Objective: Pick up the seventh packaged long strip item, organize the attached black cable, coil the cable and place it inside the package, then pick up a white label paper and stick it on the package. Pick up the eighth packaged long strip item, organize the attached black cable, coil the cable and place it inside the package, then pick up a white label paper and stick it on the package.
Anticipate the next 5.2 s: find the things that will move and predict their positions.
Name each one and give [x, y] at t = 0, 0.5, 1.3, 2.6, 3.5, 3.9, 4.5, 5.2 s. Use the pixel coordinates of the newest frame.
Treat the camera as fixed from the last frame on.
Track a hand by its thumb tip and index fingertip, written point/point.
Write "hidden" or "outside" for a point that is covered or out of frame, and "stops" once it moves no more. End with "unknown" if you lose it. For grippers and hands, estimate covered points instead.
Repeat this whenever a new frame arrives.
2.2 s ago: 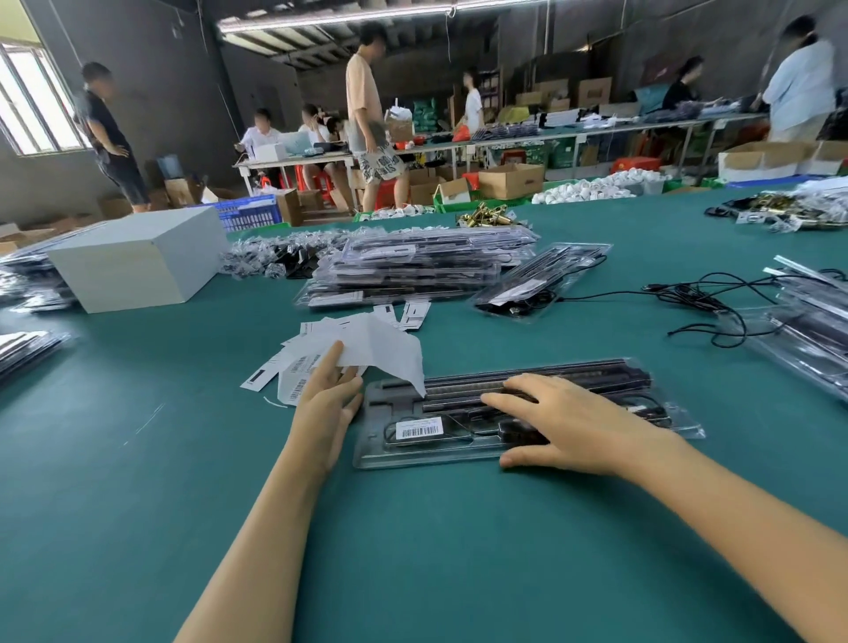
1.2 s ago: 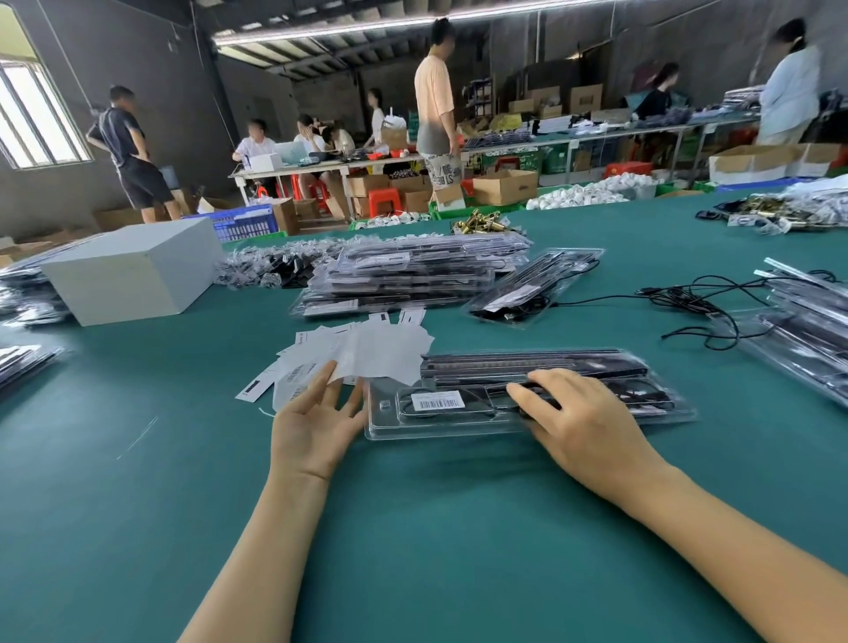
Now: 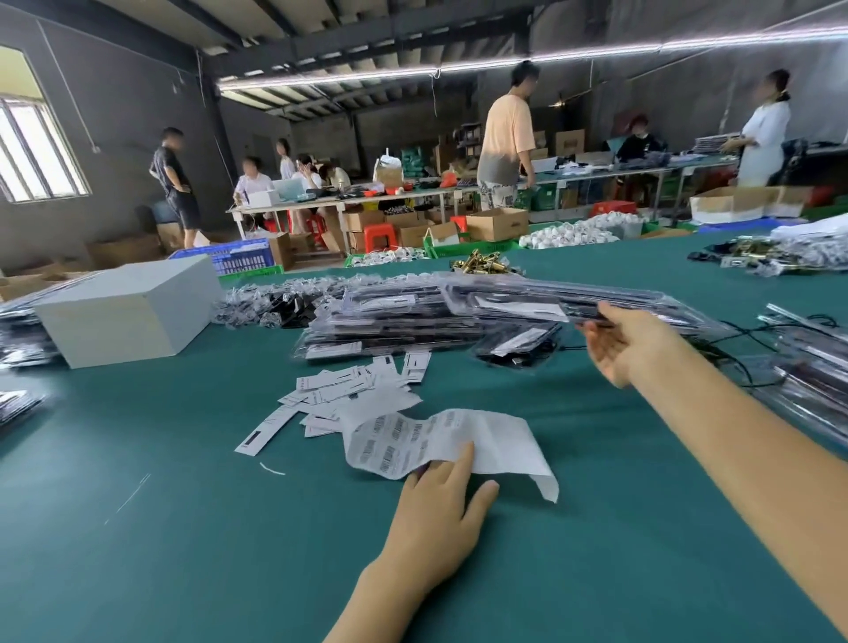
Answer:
clear package of black strips with barcode label: [583, 308] [504, 325] [518, 331] [592, 343] stops
white barcode label sheet: [448, 443] [434, 432] [437, 427] [495, 476] [525, 481] [520, 479] [494, 463] [584, 523]
clear package of black strips: [811, 395] [811, 395] [811, 395] outside [832, 559] [738, 523] [829, 518] hidden
black USB cable: [716, 351] [716, 351] [716, 351] [716, 351] [716, 351] [716, 351] [716, 351] [698, 367]
left hand: [488, 475]/[468, 428] [485, 481]/[465, 431] [479, 478]/[465, 428] [469, 506]/[482, 497] [513, 514]/[523, 474] [516, 522]/[516, 490] [472, 469]/[498, 483] [539, 528]/[536, 489]
right hand: [591, 302]/[590, 318] [516, 328]/[523, 336] [568, 325]/[581, 331] [836, 458]/[813, 446] [621, 439]/[612, 428] [678, 424]/[741, 431] [705, 406]/[729, 416] [574, 424]/[576, 445]

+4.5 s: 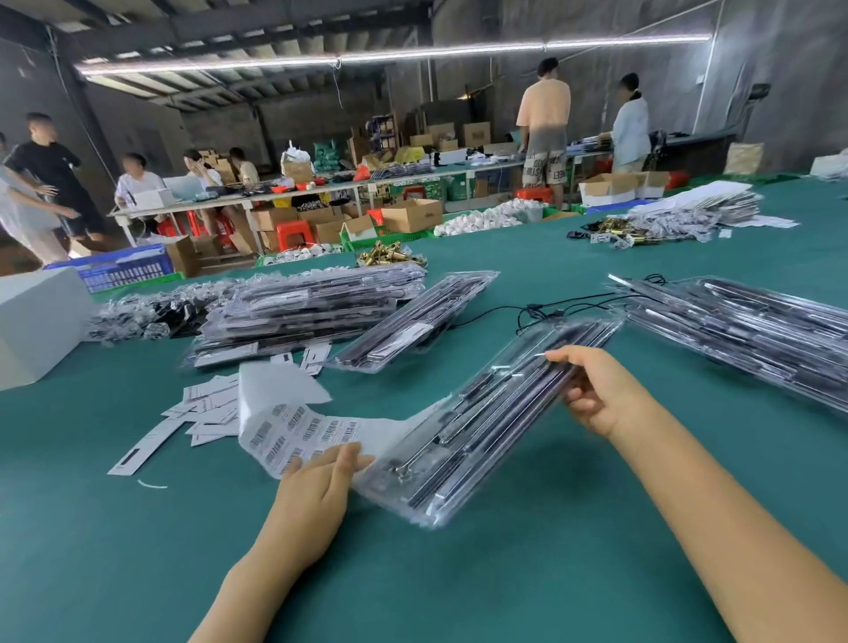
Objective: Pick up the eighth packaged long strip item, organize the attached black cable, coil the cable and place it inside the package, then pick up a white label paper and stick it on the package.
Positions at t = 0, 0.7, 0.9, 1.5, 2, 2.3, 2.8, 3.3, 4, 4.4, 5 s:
white barcode label sheet: [331, 432] [411, 468] [471, 451] [413, 445] stops
clear package of black strips: [488, 418] [351, 415] [303, 442] [294, 425] [311, 425] [323, 431] [423, 418] [361, 413] [300, 475] [305, 474] [307, 476]
black USB cable: [543, 314] [536, 329] [517, 341] [514, 380] [514, 380] [514, 380] [534, 316] [544, 352] [502, 388] [505, 376] [504, 387]
clear package of black strips: [742, 341] [742, 341] [742, 341] [742, 341] [729, 347] [718, 365] [614, 274] [655, 285] [686, 341] stops
left hand: [347, 447]/[382, 456] [405, 488]/[415, 455] [421, 494]/[424, 471] [342, 439]/[352, 441] [374, 437]/[372, 444] [386, 438]/[394, 454] [475, 418]/[493, 434] [378, 438]/[379, 439] [257, 467]/[258, 470] [263, 465]/[261, 467] [266, 466]/[264, 463]
right hand: [545, 361]/[561, 367] [426, 390]/[430, 409] [395, 413]/[396, 431] [417, 433]/[422, 467] [645, 366]/[689, 351] [690, 360]/[680, 349] [593, 249]/[602, 234] [641, 271]/[639, 272] [500, 400]/[505, 382] [518, 330]/[527, 326] [495, 377]/[505, 377]

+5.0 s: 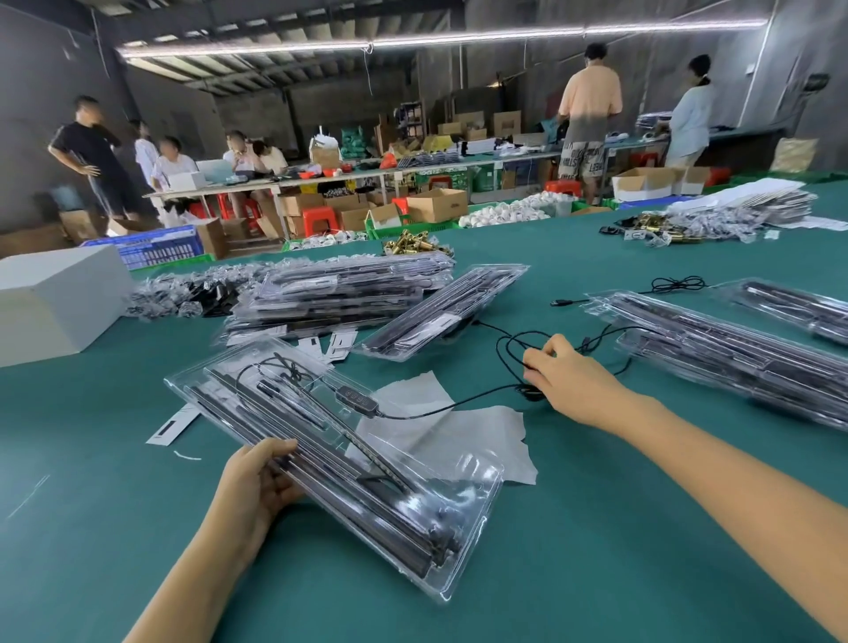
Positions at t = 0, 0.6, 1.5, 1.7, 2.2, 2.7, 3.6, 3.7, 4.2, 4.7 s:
clear package of black strips: [338, 457] [345, 463] [331, 396] [329, 416] [283, 427] [267, 428] stops
black USB cable: [533, 382] [559, 385] [507, 188] [511, 278] [491, 394] [430, 447] [369, 427] [382, 436] [406, 447] [444, 419]
left hand: [297, 445]/[295, 442] [305, 447]/[300, 446] [332, 434]/[336, 416] [311, 425]/[295, 422] [250, 424]/[232, 421] [417, 463]/[407, 413] [343, 440]/[365, 418] [356, 448]/[379, 423] [378, 446]/[391, 431] [433, 416]/[432, 416]
right hand: [524, 371]/[534, 372] [554, 401]/[543, 380] [498, 189]/[520, 177] [496, 293]/[518, 295] [478, 402]/[484, 381] [427, 464]/[427, 425] [428, 429]/[417, 388] [410, 440]/[395, 404] [426, 424]/[429, 436] [459, 378]/[454, 395]

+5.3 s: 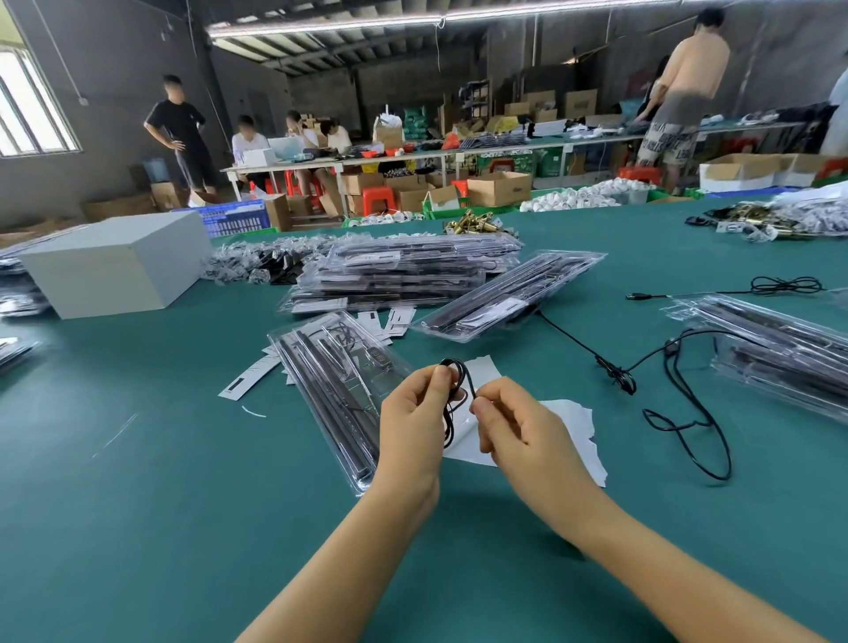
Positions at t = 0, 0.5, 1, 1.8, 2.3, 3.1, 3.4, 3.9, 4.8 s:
black USB cable: [454, 394] [475, 401] [456, 396] [432, 393] [443, 400] [479, 418] [477, 419] [502, 408] [528, 395]
left hand: [447, 368]/[466, 374] [463, 376]/[489, 397] [468, 385]/[476, 396] [427, 367]/[443, 369] [444, 368]/[458, 373] [486, 394]/[498, 404] [483, 395]/[475, 415] [489, 415]/[519, 412] [506, 415]/[509, 411]
right hand: [473, 402]/[472, 419] [482, 397]/[486, 417] [489, 446]/[471, 425] [480, 433]/[488, 428] [477, 442]/[486, 435] [490, 415]/[495, 390] [482, 412]/[498, 388] [498, 404]/[527, 395] [502, 383]/[484, 404]

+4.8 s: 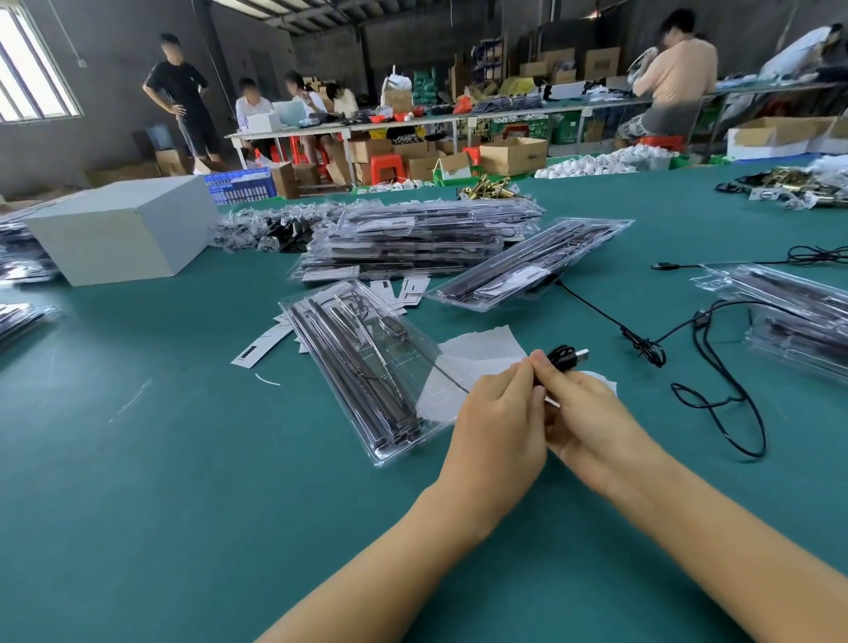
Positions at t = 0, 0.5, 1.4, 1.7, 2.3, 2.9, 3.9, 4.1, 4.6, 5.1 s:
clear package of black strips: [368, 366] [365, 363] [359, 397] stops
black USB cable: [556, 365] [582, 359] [575, 365] [564, 369] [517, 424] [495, 434] [488, 416] [473, 429] [450, 404] [465, 393]
left hand: [533, 386]/[536, 381] [482, 400]/[448, 351] [510, 411]/[507, 397] [522, 419]/[519, 414] [502, 460]/[501, 445] [476, 447]/[470, 441] [444, 401]/[446, 394] [443, 387]/[444, 390] [426, 382]/[437, 397] [447, 435]/[392, 425]
right hand: [528, 352]/[508, 374] [576, 335]/[566, 354] [565, 339]/[557, 362] [550, 345]/[543, 368] [493, 408]/[496, 427] [471, 426]/[470, 444] [465, 402]/[465, 420] [447, 418]/[450, 436] [430, 389]/[429, 397] [446, 380]/[448, 386]

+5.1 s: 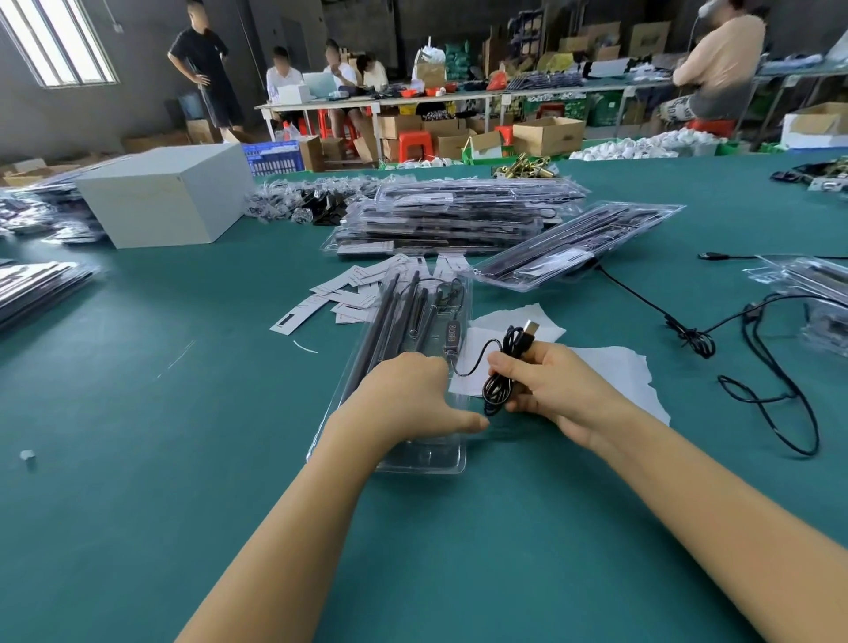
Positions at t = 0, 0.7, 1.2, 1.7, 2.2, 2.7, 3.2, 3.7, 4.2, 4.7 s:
black USB cable: [505, 371] [485, 374] [464, 396] [449, 403] [446, 400] [440, 403] [434, 419] [442, 424] stops
left hand: [484, 411]/[431, 398] [444, 385]/[429, 399] [438, 382]/[424, 397] stops
right hand: [486, 357]/[488, 363] [463, 363]/[467, 376] [444, 380]/[465, 396] [434, 390]/[460, 416] [447, 390]/[468, 376] [469, 458]/[457, 436] [448, 409]/[451, 407] [437, 409]/[444, 421] [446, 431]/[441, 410] [429, 442]/[423, 416]

